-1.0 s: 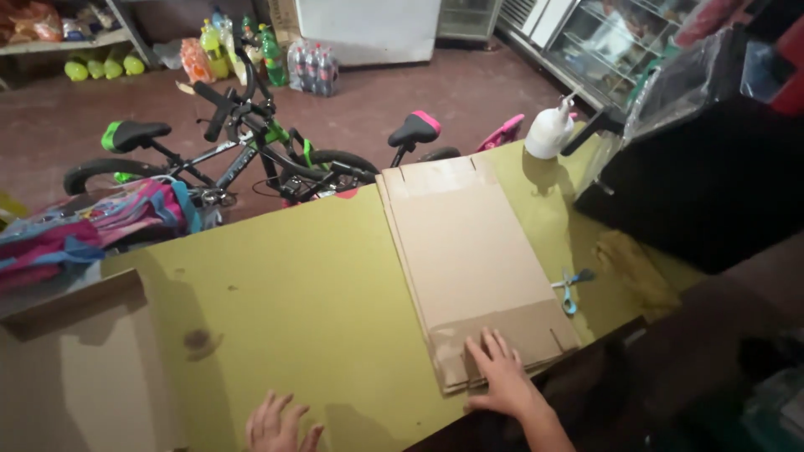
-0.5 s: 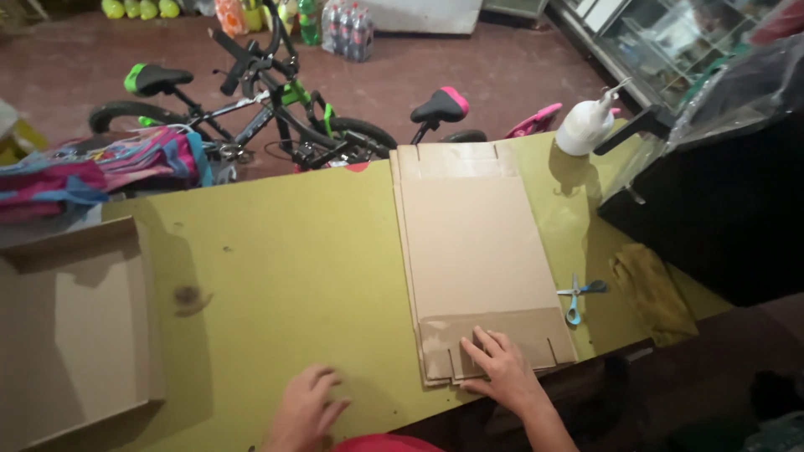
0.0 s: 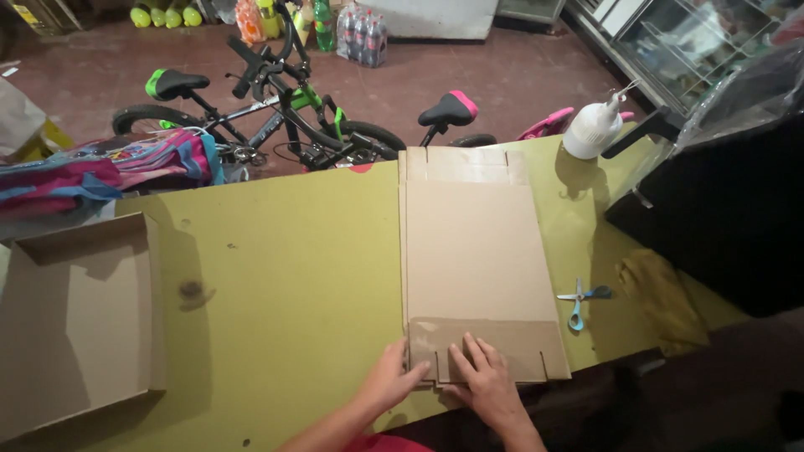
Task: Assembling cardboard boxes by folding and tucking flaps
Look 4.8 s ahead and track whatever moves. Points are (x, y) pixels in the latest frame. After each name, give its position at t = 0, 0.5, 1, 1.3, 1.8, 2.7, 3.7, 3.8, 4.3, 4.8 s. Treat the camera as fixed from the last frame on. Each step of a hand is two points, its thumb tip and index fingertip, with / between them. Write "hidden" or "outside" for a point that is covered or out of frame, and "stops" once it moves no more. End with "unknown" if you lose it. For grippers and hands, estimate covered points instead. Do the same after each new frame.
flat slotted cardboard sheet: (479, 257) (479, 257) (479, 257) (479, 257) (471, 256) (371, 222) (359, 228) (355, 225) (359, 220) (367, 220)
flat slotted cardboard sheet: hidden hidden hidden hidden hidden (338, 227) (285, 237) (281, 236) (282, 232) (290, 230)
left hand: (428, 364)/(419, 344) (439, 334)/(415, 322) (426, 321)/(421, 325) (430, 319)/(423, 320) (435, 321)/(434, 314) (330, 343)/(338, 290) (307, 373)/(302, 251) (305, 375)/(304, 253) (300, 373)/(302, 253) (302, 369)/(309, 258)
right hand: (448, 386)/(453, 346) (447, 388)/(455, 345) (448, 391)/(456, 346) (448, 388)/(456, 346) (454, 393)/(467, 350) (366, 397)/(368, 362) (334, 314)/(345, 289) (336, 313)/(345, 287) (337, 311)/(342, 287) (339, 313)/(347, 291)

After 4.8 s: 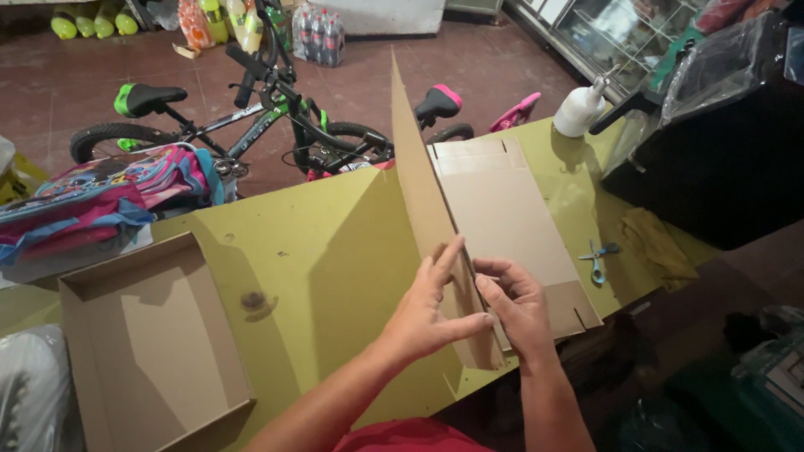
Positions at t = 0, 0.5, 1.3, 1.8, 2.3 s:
flat slotted cardboard sheet: (441, 205) (444, 209) (466, 222) (502, 238) (565, 172)
flat slotted cardboard sheet: (428, 213) (425, 221) (395, 234) (356, 267) (352, 268)
left hand: (491, 322)/(460, 234) (468, 308)/(478, 262) (403, 301)/(397, 280) (315, 315)/(305, 288) (289, 314)/(289, 291)
right hand: (478, 280)/(476, 262) (492, 279)/(494, 273) (542, 264)/(537, 255) (585, 299)/(583, 279) (643, 309)/(640, 282)

